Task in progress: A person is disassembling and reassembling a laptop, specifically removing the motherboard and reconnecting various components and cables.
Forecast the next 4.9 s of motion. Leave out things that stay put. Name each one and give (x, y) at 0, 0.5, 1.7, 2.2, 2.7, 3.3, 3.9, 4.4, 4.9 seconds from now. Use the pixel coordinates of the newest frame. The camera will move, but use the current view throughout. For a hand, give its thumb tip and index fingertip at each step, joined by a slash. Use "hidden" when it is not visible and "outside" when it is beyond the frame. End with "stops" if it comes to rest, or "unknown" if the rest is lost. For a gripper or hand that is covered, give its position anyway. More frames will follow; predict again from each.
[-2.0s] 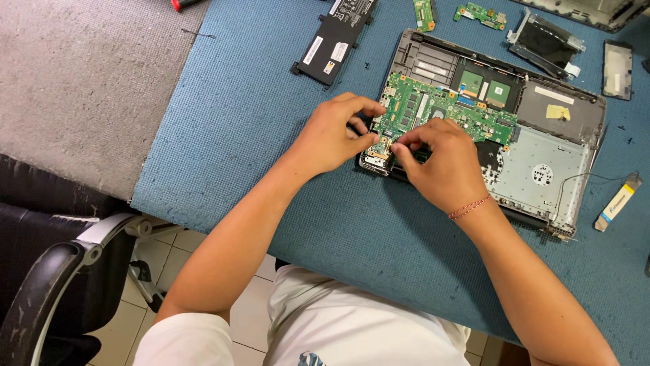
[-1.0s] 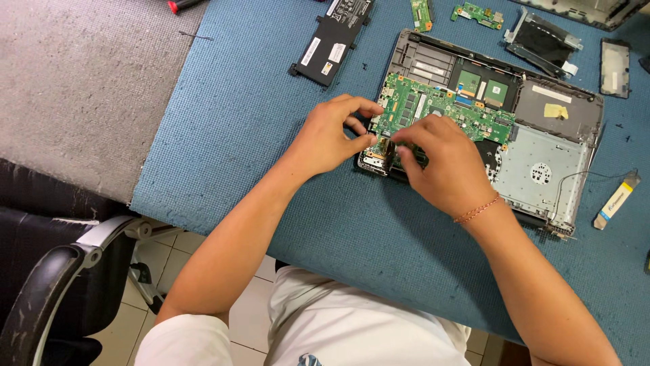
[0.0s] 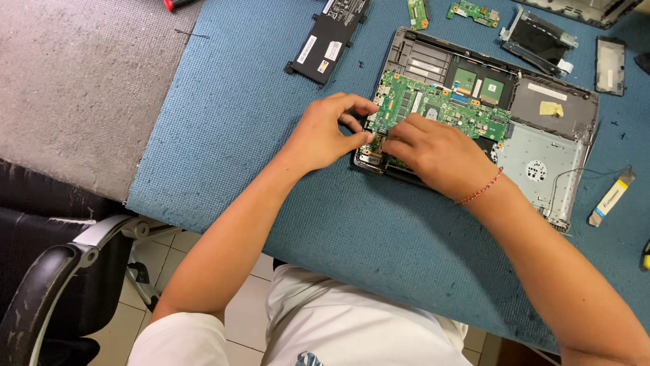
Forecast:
thin black antenna wire: (562, 174) (562, 174) (562, 174) (562, 174) (566, 183) (561, 209) (567, 158) (557, 156) (559, 158)
left hand: (369, 141)/(376, 111) (366, 142)/(375, 111) (364, 143)/(387, 148) (376, 136)/(386, 147) (384, 132)/(415, 150) (553, 222)/(571, 207) (546, 195)/(535, 195) (557, 196)/(539, 199) (562, 190)/(544, 199)
right hand: (397, 145)/(398, 151) (390, 148)/(397, 150) (498, 149)/(505, 133) (634, 159)/(638, 152) (586, 181)/(592, 180) (598, 208)/(602, 205) (594, 189)/(610, 180) (560, 220)/(555, 214) (556, 224)/(560, 226)

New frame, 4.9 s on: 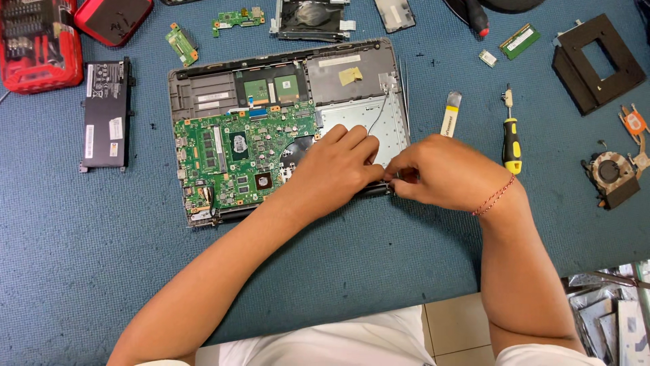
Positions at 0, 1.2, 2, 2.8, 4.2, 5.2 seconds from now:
thin black antenna wire: (375, 122) (369, 122) hidden (322, 121) stops
left hand: (376, 160)/(370, 173) (375, 172)/(367, 171) (363, 169)/(356, 166) (339, 173)/(335, 177) (341, 172)/(340, 181) (345, 164)/(352, 162)
right hand: (395, 189)/(402, 187) (397, 180)/(405, 173) (399, 160)/(400, 148) (403, 161)/(397, 144) stops

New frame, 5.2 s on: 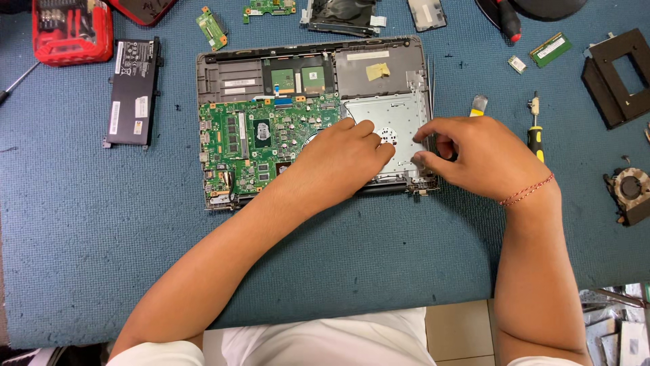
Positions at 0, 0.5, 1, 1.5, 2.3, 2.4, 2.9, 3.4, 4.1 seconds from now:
thin black antenna wire: (350, 115) (355, 117) (350, 117) (347, 111) (340, 116) (341, 117) (349, 119) (379, 123) (351, 156)
left hand: (367, 158)/(374, 157) (359, 167)/(357, 170) (361, 167)/(360, 171) (359, 158)/(358, 166) (350, 166)/(349, 173) (352, 166)/(351, 174) (357, 173)/(358, 176) (377, 169)/(376, 169) (328, 129)/(331, 137)

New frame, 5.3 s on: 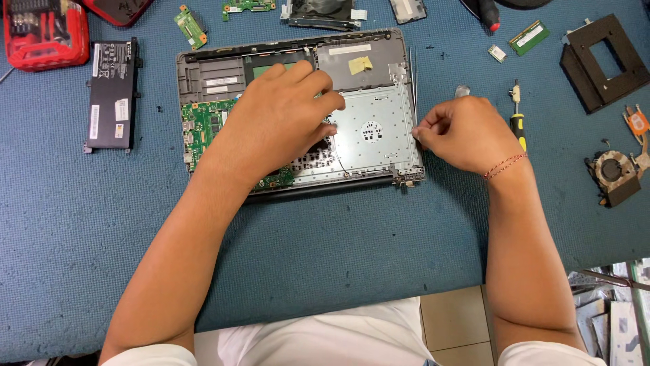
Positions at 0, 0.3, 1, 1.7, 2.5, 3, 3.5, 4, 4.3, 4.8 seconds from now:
metal tweezers: (414, 89) (416, 80) (420, 79) (453, 72) (484, 87) stops
left hand: (328, 129)/(331, 109) (346, 141)/(355, 117) outside (162, 91)/(110, 95) (171, 93)/(155, 90) (183, 92)/(166, 87) (185, 93)/(166, 88) (187, 95)/(166, 89) (183, 97)/(163, 89) (281, 156)/(274, 137)
right hand: (421, 133)/(426, 143) (415, 120)/(423, 136) (426, 96)/(424, 72) (459, 87)/(453, 74) (420, 203)/(414, 171) (405, 189)/(406, 187) (400, 183)/(399, 177) (403, 185)/(400, 162) (401, 180)/(401, 154) (402, 170)/(407, 154)

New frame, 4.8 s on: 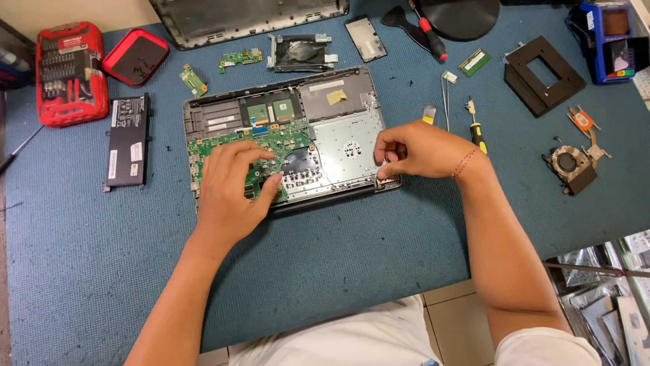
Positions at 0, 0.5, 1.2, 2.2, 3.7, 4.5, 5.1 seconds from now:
left hand: (278, 172)/(271, 156) (217, 166)/(211, 152) (219, 234)/(194, 202) (220, 239)/(210, 224) (208, 231)/(195, 197) (198, 226)/(196, 230) (204, 217)/(192, 218)
right hand: (384, 177)/(387, 164) (383, 179)/(391, 165) (396, 171)/(403, 161) (396, 171)/(404, 160) (230, 214)/(228, 218) (212, 228)/(219, 222) (218, 223)/(222, 220)

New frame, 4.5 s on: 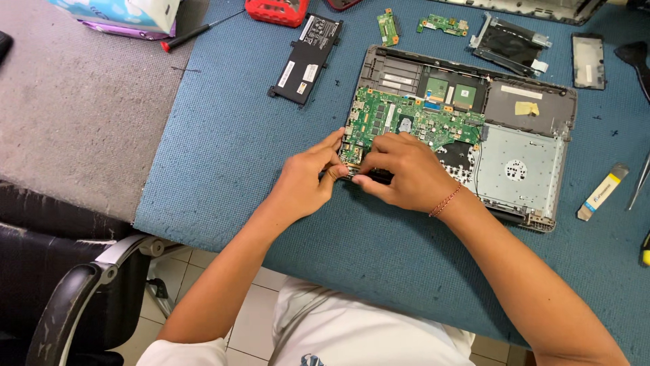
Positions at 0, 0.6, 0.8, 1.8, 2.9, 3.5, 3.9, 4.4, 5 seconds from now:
left hand: (346, 169)/(341, 172) (350, 163)/(338, 159) (350, 164)/(339, 157) (352, 165)/(339, 145) (350, 177)/(352, 167) (353, 179)/(355, 168) (351, 179)/(355, 173) (348, 181)/(350, 159) (329, 164)/(340, 139)
right hand: (357, 178)/(365, 175) (358, 175)/(362, 174) (363, 183)/(363, 178) (363, 184)/(369, 179) (364, 183)/(366, 176) (376, 172)/(367, 170) (384, 171)/(374, 173) (382, 161)/(366, 155) (357, 174)/(360, 171)

